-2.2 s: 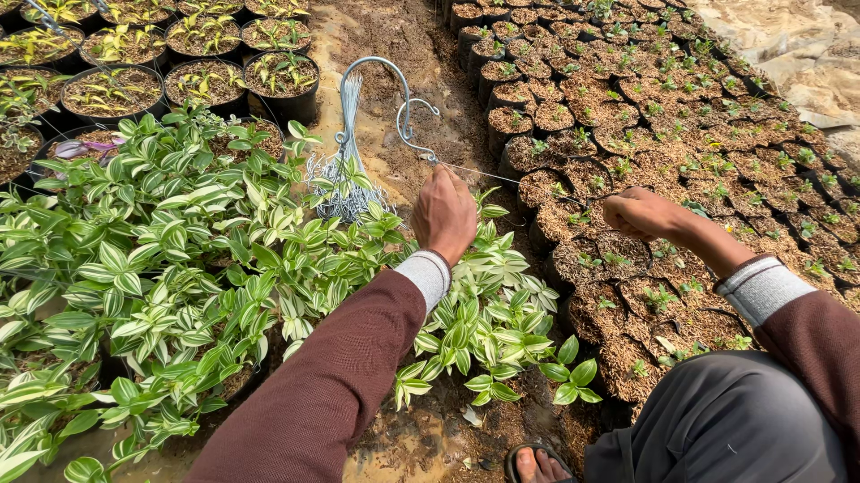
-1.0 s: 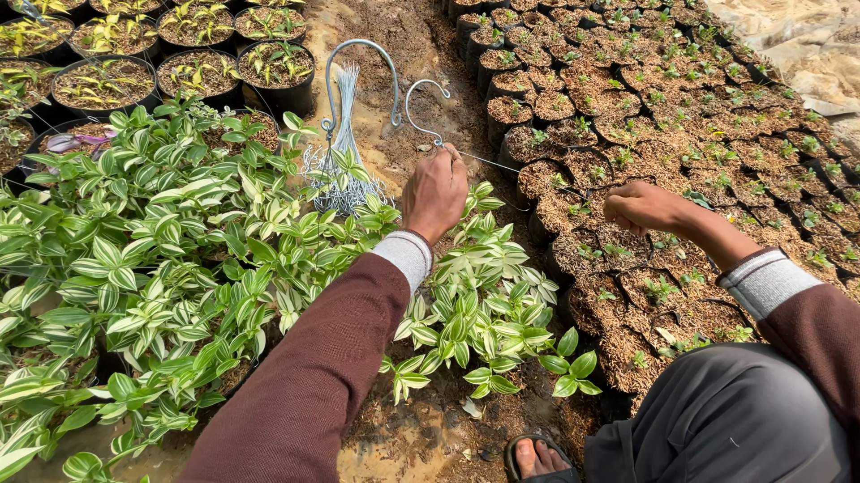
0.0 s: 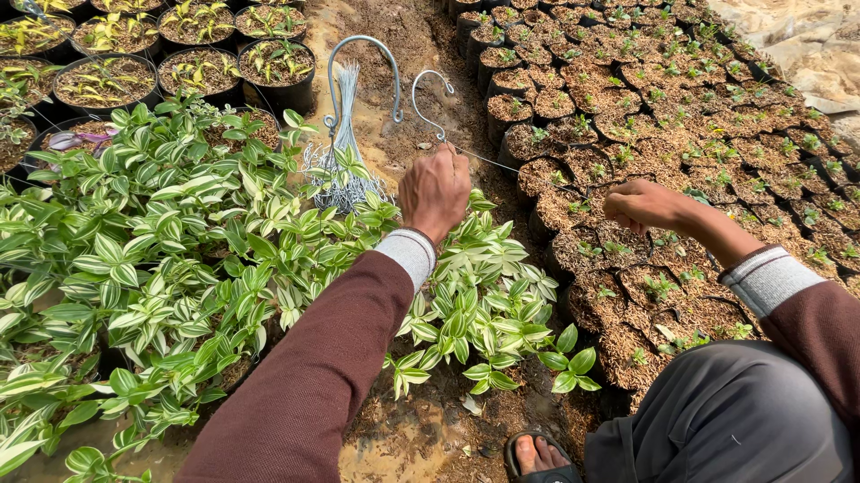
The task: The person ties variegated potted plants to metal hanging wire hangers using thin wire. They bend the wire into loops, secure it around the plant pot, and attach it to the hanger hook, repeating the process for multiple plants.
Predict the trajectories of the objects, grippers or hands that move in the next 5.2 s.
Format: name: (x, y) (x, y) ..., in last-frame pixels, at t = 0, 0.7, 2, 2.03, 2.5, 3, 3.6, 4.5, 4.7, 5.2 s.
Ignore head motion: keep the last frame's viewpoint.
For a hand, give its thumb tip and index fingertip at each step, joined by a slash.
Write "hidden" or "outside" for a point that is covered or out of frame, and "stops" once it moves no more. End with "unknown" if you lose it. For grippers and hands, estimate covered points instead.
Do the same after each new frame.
metal wire hanger with hook: (446, 144) (438, 142) (421, 184) (421, 179) (416, 148) (406, 154) (448, 193) (480, 238) (491, 244) (483, 244)
variegated plant in black pot: (478, 302) (478, 302) (478, 302) (478, 302) (478, 302) (387, 281) (425, 267) (415, 265) stops
left hand: (455, 153)/(451, 183) (442, 158)/(442, 180) (413, 180)/(401, 192) (412, 179)/(397, 191) (430, 301)/(414, 300) (447, 354)/(456, 334) (456, 317)/(457, 313) (433, 300)/(444, 281) (431, 307)/(449, 281) (430, 323)/(453, 289)
right hand: (610, 203)/(617, 223) (610, 201)/(616, 219) (547, 365)/(512, 335) (546, 366)/(511, 335) (495, 354)/(485, 343) (490, 332)/(482, 319) (474, 332)/(471, 316) (467, 305)/(466, 294) (467, 303)/(469, 293) (463, 311)/(468, 300)

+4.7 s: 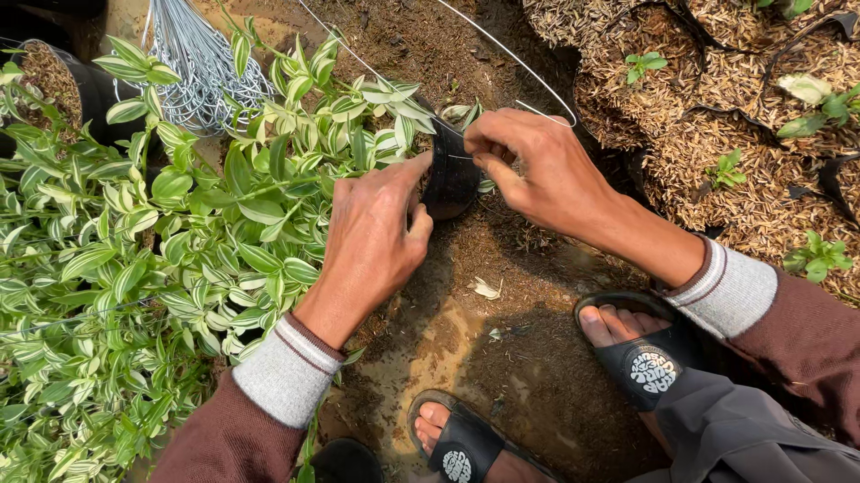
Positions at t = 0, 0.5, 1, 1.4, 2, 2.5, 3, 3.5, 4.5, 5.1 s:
metal wire hanger with hook: (477, 27) (461, 37) (485, 34) (502, 35) (515, 34) (534, 33) (534, 20) outside outside outside
variegated plant in black pot: (376, 154) (374, 164) (380, 161) (384, 166) (384, 167) (382, 167) (384, 163) (392, 176) (397, 175) (384, 187)
left hand: (416, 211)/(428, 152) (429, 232)/(440, 163) (445, 235)/(456, 161) (460, 245)/(469, 165) (463, 246)/(470, 171) (463, 246)/(470, 170) (465, 246)/(473, 168) (479, 213)/(470, 194) (493, 208)/(484, 194) (492, 205)/(473, 174)
right hand: (483, 162)/(478, 146) (481, 180)/(478, 162) (496, 187)/(491, 169) (503, 202)/(500, 185) (504, 220)/(500, 205) (506, 203)/(511, 192) (509, 198)/(512, 188) (509, 197)/(505, 175) (494, 211)/(494, 163) (491, 216)/(491, 176)

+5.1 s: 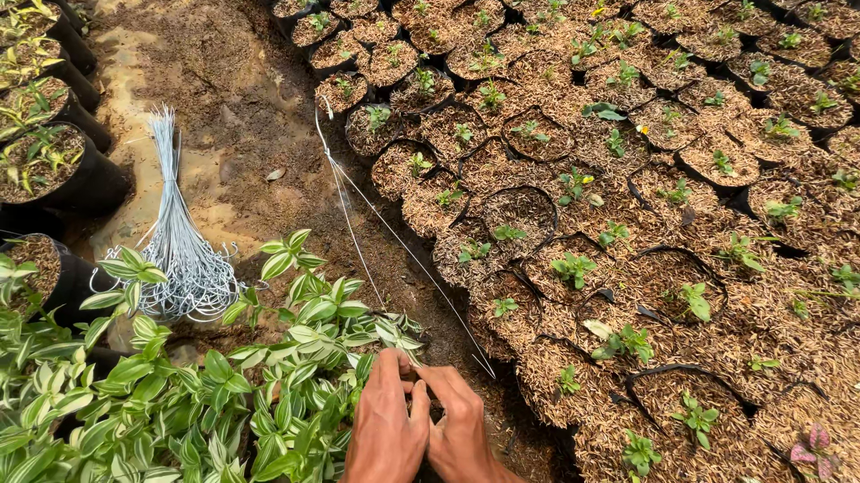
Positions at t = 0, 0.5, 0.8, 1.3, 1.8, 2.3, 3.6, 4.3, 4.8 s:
metal wire hanger with hook: (336, 172) (343, 170) (309, 173) (310, 171) (328, 161) (370, 164) (389, 185) (370, 212) (312, 188)
left hand: (417, 385)/(404, 358) (407, 366)/(405, 376) (410, 375)/(407, 382) (411, 376)/(409, 372) (407, 384)/(407, 374) (437, 447)/(415, 400) (338, 438)/(346, 436) (360, 462)/(357, 465) (388, 410)/(392, 378)
right hand: (415, 395)/(418, 361) (420, 383)/(416, 361) (425, 373)/(425, 359) (424, 374)/(419, 360) (419, 383)/(409, 366) (432, 375)/(423, 355) (549, 408)/(520, 377) (458, 415)/(436, 394) (451, 400)/(428, 376)

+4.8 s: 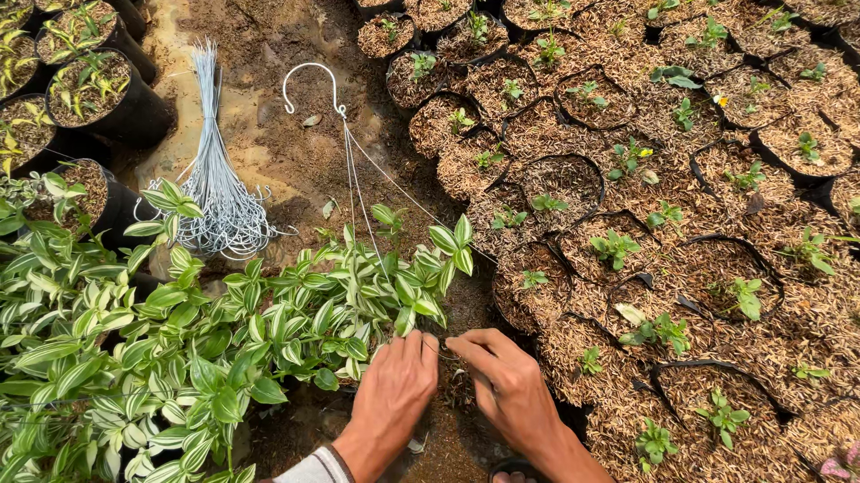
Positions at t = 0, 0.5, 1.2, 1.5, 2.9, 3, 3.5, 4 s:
metal wire hanger with hook: (349, 138) (331, 155) (293, 163) (312, 167) (320, 160) (330, 159) (309, 159) (326, 158)
variegated plant in black pot: (370, 309) (339, 318) (340, 336) (342, 338) (358, 339) (362, 339) (364, 344) (372, 345)
left hand: (411, 369)/(418, 339) (342, 415)/(387, 341) (344, 429)/(376, 373) (353, 428)/(381, 373) (399, 400)/(404, 358) (402, 398)/(403, 361) (413, 398)/(404, 381) (425, 414)/(416, 377)
right hand: (477, 367)/(455, 341) (458, 395)/(423, 366) (433, 384)/(407, 360) (428, 378)/(411, 359) (417, 381)/(427, 366) (419, 379)/(428, 367) (429, 378)/(431, 368) (427, 390)/(431, 362)

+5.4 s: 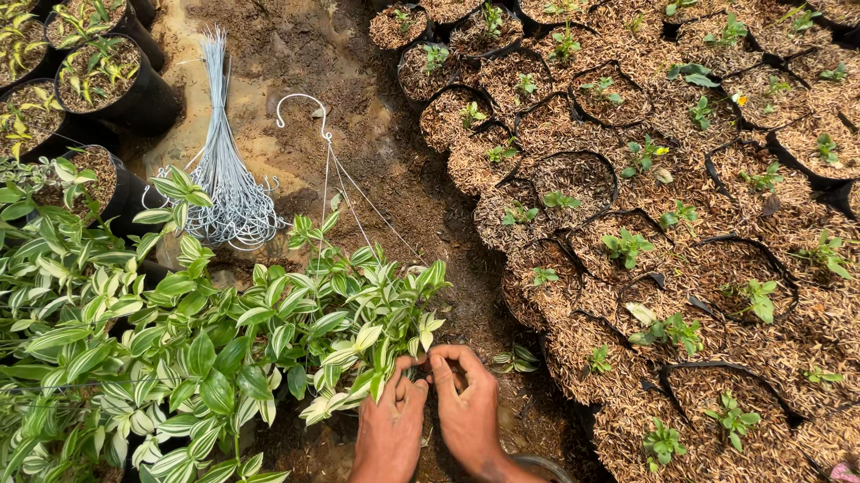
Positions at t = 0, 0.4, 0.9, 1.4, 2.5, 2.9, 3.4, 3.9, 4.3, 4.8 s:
metal wire hanger with hook: (331, 154) (322, 150) (322, 160) (330, 160) (337, 157) (396, 142) (451, 187) (208, 305) (245, 299) (171, 314)
variegated plant in black pot: (365, 329) (365, 329) (360, 331) (357, 334) (366, 334) (366, 337) (352, 333) (348, 341) stops
left hand: (418, 384)/(416, 369) (434, 370)/(420, 351) (422, 370)/(422, 365) (415, 374)/(413, 365) (365, 396)/(390, 414) (337, 402)/(348, 403) (303, 389)/(308, 371) (458, 460)/(438, 443) (443, 425)/(443, 433) (468, 442)/(460, 437)
right hand: (432, 360)/(428, 357) (435, 368)/(431, 362) (431, 352)/(431, 349) (420, 373)/(418, 354) (446, 345)/(443, 330) (529, 312)/(508, 304) (537, 341)/(510, 327) (485, 415)/(464, 418) (473, 443)/(459, 435) (501, 409)/(492, 385)

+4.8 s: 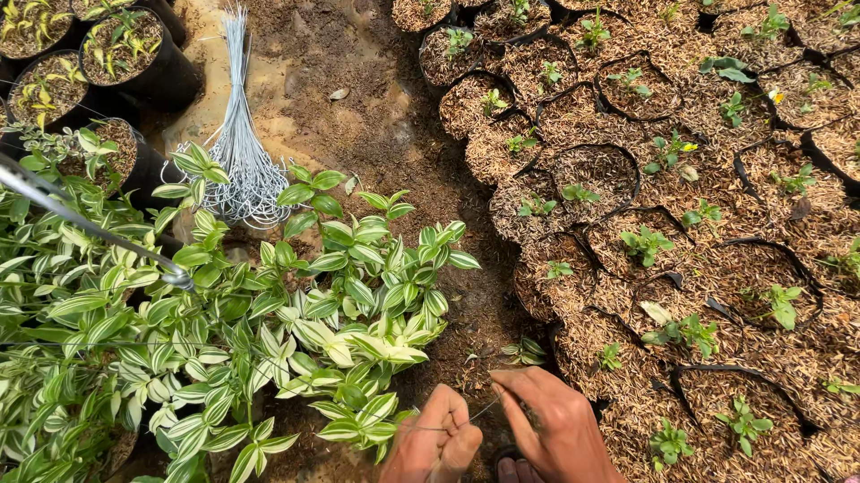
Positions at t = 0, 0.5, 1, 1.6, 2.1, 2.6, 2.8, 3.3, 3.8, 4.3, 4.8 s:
metal wire hanger with hook: (185, 284) (192, 264) (259, 112) (239, 205) (395, 64) (357, 50) (329, 51) (344, 67) (339, 66) (294, 84) (297, 99)
variegated plant in black pot: (356, 319) (360, 315) (349, 296) (382, 313) (382, 288) (380, 284) (380, 287) (382, 291) (380, 296) (387, 293) (387, 296)
left hand: (473, 425)/(464, 420) (424, 369)/(437, 325) (391, 354)/(402, 309) (429, 371)/(429, 352) (398, 350)/(395, 342) (383, 344)/(382, 329) (379, 351)/(383, 331) (379, 370)/(388, 346) (375, 376)/(388, 348) (386, 382)/(396, 359) (387, 383)/(398, 357)
right hand: (507, 395)/(499, 371) (499, 365)/(485, 342) (458, 336)/(445, 318) (489, 326)/(479, 310) (483, 356)/(472, 336) (459, 327)/(447, 310) (465, 309)/(454, 293) (469, 304)/(453, 291) (472, 308)/(453, 292) (464, 312)/(459, 294) (456, 319)/(455, 284)

